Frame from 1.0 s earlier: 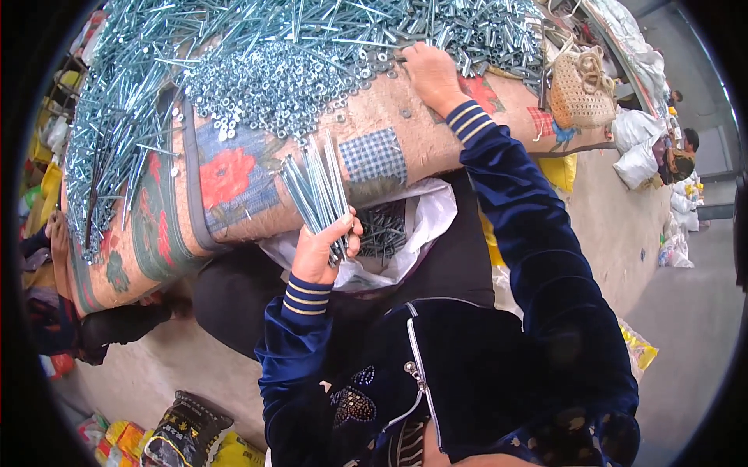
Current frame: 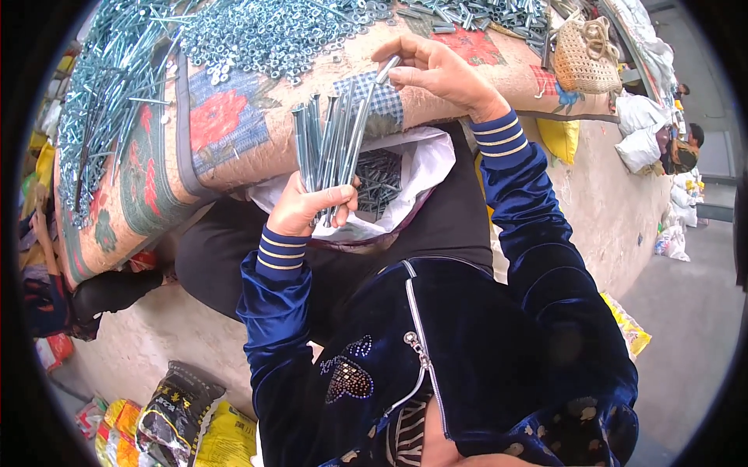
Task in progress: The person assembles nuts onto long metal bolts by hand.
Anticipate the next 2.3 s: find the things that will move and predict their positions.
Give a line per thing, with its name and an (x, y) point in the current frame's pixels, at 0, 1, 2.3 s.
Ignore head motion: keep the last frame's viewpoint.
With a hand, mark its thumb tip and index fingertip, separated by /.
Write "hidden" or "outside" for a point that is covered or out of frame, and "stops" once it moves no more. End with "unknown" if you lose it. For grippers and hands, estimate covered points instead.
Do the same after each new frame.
bunch of long metal bolts: (324, 146) (273, 143) (275, 145)
single long metal bolt: (359, 132) (319, 110) (326, 116)
short metal sleeve: (387, 69) (316, 147) (319, 152)
small metal nut: hidden (405, 53) (341, 67)
left hand: (350, 190)/(354, 183) (308, 157)/(310, 151) (313, 163)/(311, 157)
right hand: (392, 76)/(374, 57) (404, 53)/(408, 44) (346, 69)/(336, 59)

